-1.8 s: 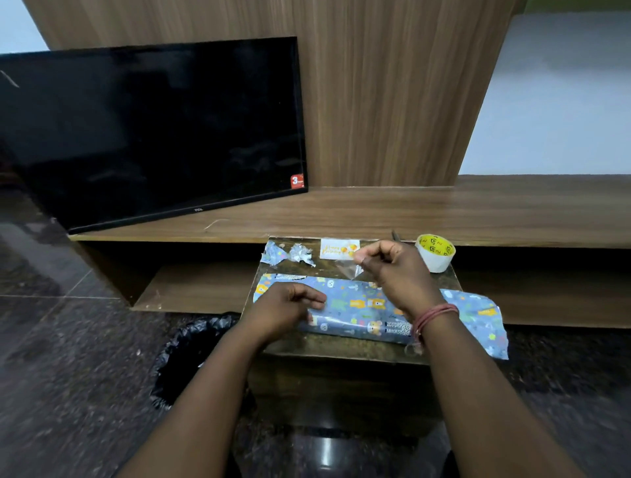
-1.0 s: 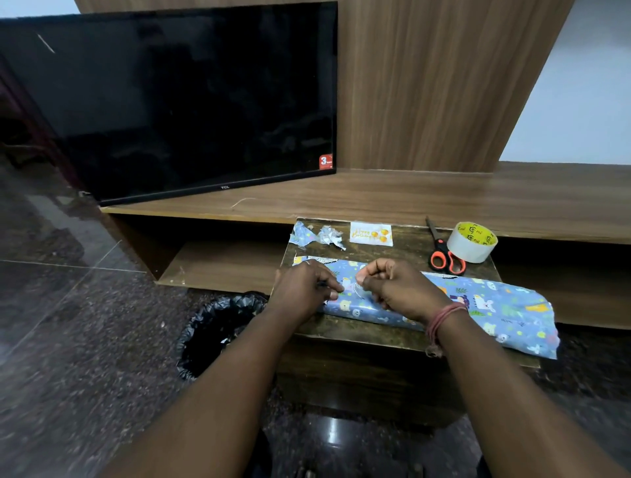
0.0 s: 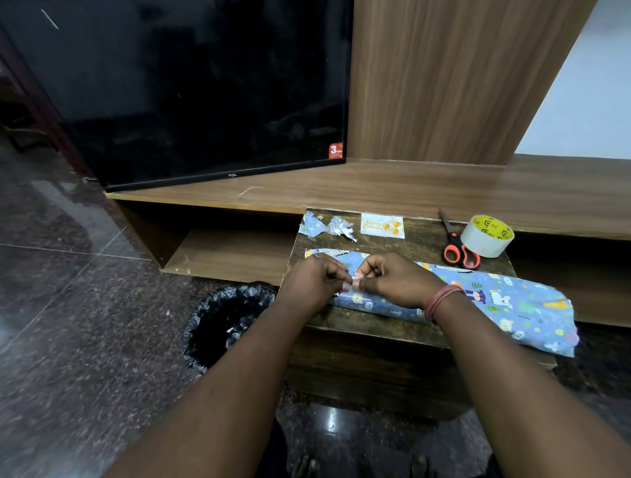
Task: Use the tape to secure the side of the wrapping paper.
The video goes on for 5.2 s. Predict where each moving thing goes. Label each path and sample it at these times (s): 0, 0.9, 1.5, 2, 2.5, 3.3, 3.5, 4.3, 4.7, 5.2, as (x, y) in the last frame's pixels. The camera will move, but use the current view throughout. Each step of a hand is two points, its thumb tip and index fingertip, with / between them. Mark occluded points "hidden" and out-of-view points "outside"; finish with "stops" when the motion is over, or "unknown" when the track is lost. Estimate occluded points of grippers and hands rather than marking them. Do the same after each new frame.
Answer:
tape roll with yellow core: (487, 236) (487, 236) (487, 236) (487, 236) (487, 236) (487, 236) (487, 236) (486, 234) (441, 215) (385, 223)
left hand: (347, 287)/(351, 287) (352, 300)/(350, 282) (357, 297)/(352, 282) (352, 294)/(350, 280) (357, 290)/(351, 276) (361, 289)/(355, 276) (363, 289)/(356, 276) (416, 247)/(417, 257) (418, 238)/(419, 240) (383, 221)/(372, 222)
right hand: (352, 282)/(356, 283) (358, 290)/(360, 286) (352, 287)/(372, 270) (354, 283)/(375, 275) (348, 277)/(372, 274) (366, 292)/(373, 278) (370, 288)/(373, 278) (497, 251)/(494, 238) (449, 229)/(452, 224) (403, 225)/(414, 217)

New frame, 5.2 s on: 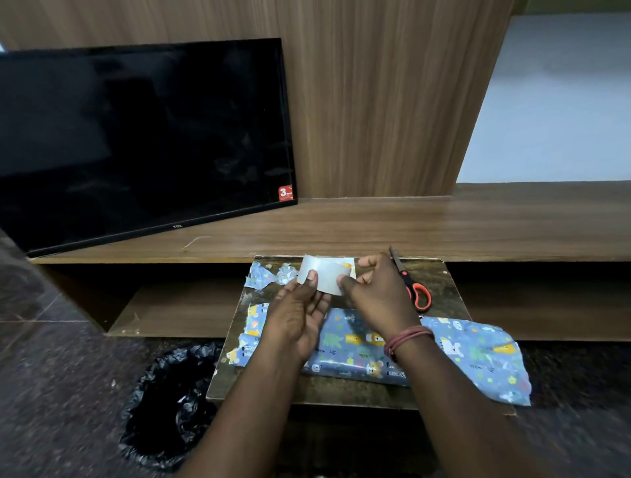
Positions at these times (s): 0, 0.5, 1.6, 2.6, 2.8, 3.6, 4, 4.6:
tape roll with yellow core: (327, 274) (326, 274) (331, 294) (330, 296) (333, 289) (326, 287) (339, 272) (326, 273)
left hand: (321, 275)/(314, 273) (317, 271)/(304, 269) (333, 303)/(349, 269) (335, 284)/(323, 249) (332, 299)/(322, 249) (330, 302)/(339, 258) (331, 279)/(326, 271) (321, 254)/(333, 255)
right hand: (343, 276)/(354, 266) (338, 285)/(338, 289) (346, 292)/(344, 275) (345, 272)/(347, 279) (361, 260)/(359, 266) (357, 263)/(355, 269) (366, 259)/(358, 260) (333, 252)/(332, 248)

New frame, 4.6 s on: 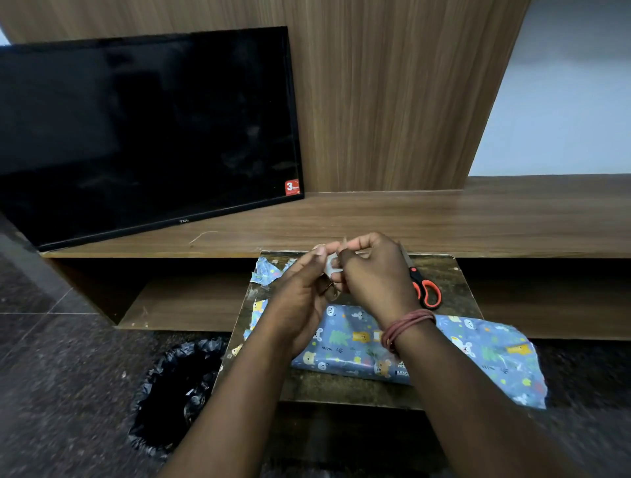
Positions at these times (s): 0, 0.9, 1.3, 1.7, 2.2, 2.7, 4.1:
tape roll with yellow core: (333, 270) (331, 291) (324, 290) (324, 295) (332, 299) (318, 298) (277, 251)
red and black scissors: (416, 276) (416, 276) (416, 276) (415, 270) (421, 271) (407, 243) (381, 228)
left hand: (328, 251)/(340, 251) (313, 250)/(334, 262) (313, 247)/(328, 257) (326, 281)/(330, 259) (336, 285)/(340, 263) (330, 287)/(342, 269) (288, 244)/(314, 241)
right hand: (340, 249)/(339, 244) (358, 234)/(360, 247) (347, 290)/(344, 266) (419, 281)/(421, 289) (414, 284)/(422, 291) (393, 262)/(407, 275) (337, 297)/(342, 292)

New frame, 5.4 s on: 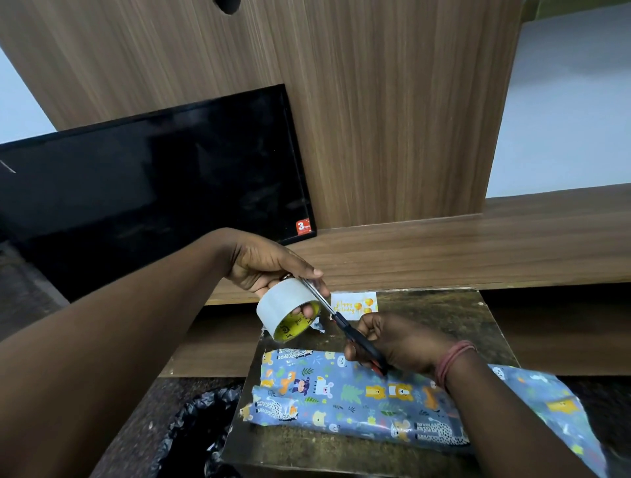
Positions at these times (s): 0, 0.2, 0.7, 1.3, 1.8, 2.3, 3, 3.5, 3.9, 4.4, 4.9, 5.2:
tape roll with yellow core: (288, 309) (292, 309) (292, 312) (288, 314) (290, 313) (293, 307) (298, 315) (301, 319) (301, 309) (330, 337) (327, 343) (333, 337)
red and black scissors: (341, 321) (341, 322) (345, 323) (341, 326) (340, 325) (342, 321) (347, 323) (354, 321) (374, 308) (430, 316) (432, 320) (432, 322)
piece of clear tape: hidden hidden hidden hidden hidden hidden hidden (321, 283) (351, 269) (402, 288) (402, 296) (401, 298)
left hand: (318, 278)/(323, 298) (325, 268)/(324, 296) (326, 273)/(326, 300) (299, 308)/(333, 277) (298, 309)/(316, 279) (302, 311)/(317, 301) (312, 315)/(322, 308) (311, 320)/(320, 321) (319, 307)/(326, 283) (344, 335)/(335, 292) (351, 343)/(334, 296) (349, 364)/(333, 288)
right hand: (338, 356)/(349, 352) (332, 350)/(352, 360) (355, 356)/(352, 360) (341, 358)/(349, 364) (343, 350)/(348, 361) (344, 348)/(349, 357) (353, 350)/(351, 358) (360, 344)/(364, 348) (356, 338)/(389, 336) (441, 332)/(449, 334) (441, 339)/(456, 340) (396, 298)/(405, 304)

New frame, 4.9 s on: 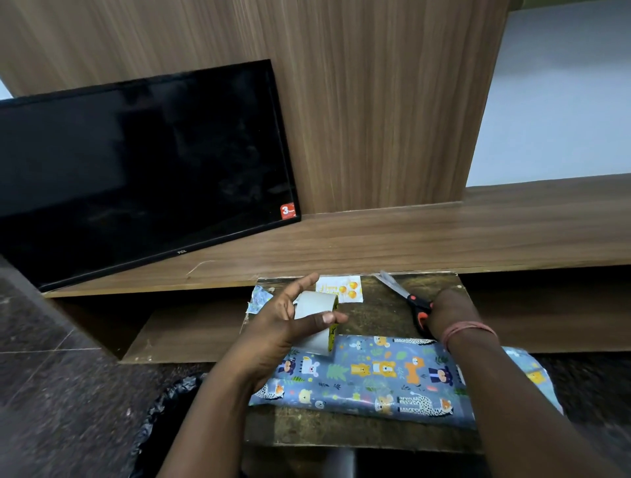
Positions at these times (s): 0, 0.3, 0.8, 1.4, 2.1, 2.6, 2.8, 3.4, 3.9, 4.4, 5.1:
tape roll with yellow core: (314, 322) (320, 317) (318, 315) (322, 332) (322, 328) (332, 309) (336, 311) (357, 302) (400, 273) (428, 272) (430, 271)
left hand: (339, 321)/(322, 276) (336, 341)/(321, 269) (315, 334)/(304, 261) (320, 330)/(310, 263) (313, 328)/(319, 259) (326, 313)/(316, 249) (329, 316)/(324, 252) (348, 310)/(335, 249) (379, 299)/(356, 259) (363, 291)/(360, 272) (350, 288)/(349, 275)
right hand: (422, 319)/(436, 320) (382, 279)/(391, 286) (318, 312)/(312, 292) (326, 306)/(324, 297) (335, 305)/(328, 309) (331, 294)/(328, 293) (333, 297)/(331, 290) (350, 297)/(359, 286) (405, 285)/(404, 264) (438, 291)/(423, 276) (404, 290)/(404, 289)

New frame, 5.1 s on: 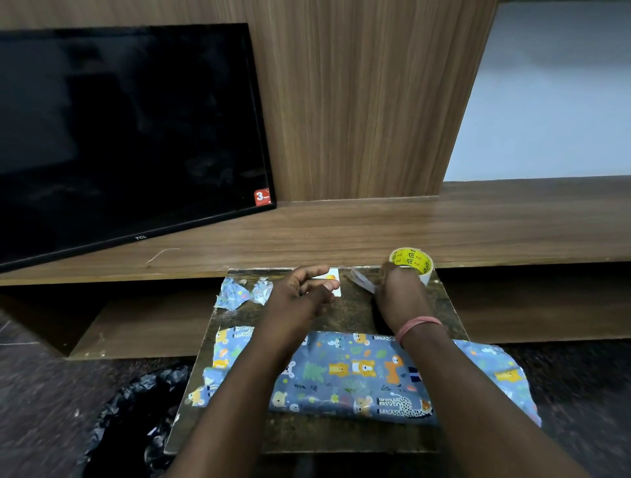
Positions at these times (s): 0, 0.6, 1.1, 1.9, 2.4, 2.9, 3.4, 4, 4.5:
red and black scissors: (377, 294) (377, 294) (348, 266) (379, 298) (361, 302) (377, 304) (360, 295) (348, 300) (340, 314)
piece of clear tape: (359, 278) (362, 277) (331, 231) (385, 245) (378, 248) (397, 251) (377, 245) (371, 249) (376, 239)
left hand: (332, 284)/(331, 270) (326, 290)/(329, 282) (346, 293)/(339, 270) (358, 324)/(382, 267) (352, 315)/(372, 289) (361, 336)/(372, 305) (358, 332)/(352, 323) (348, 334)/(357, 321) (343, 351)/(357, 344)
right hand: (385, 285)/(385, 284) (373, 295)/(385, 301) (346, 272)/(350, 266) (371, 252)/(393, 249) (388, 254)/(380, 254) (405, 250)/(395, 258) (391, 242)/(381, 249) (376, 251)/(373, 247) (389, 227)/(375, 243)

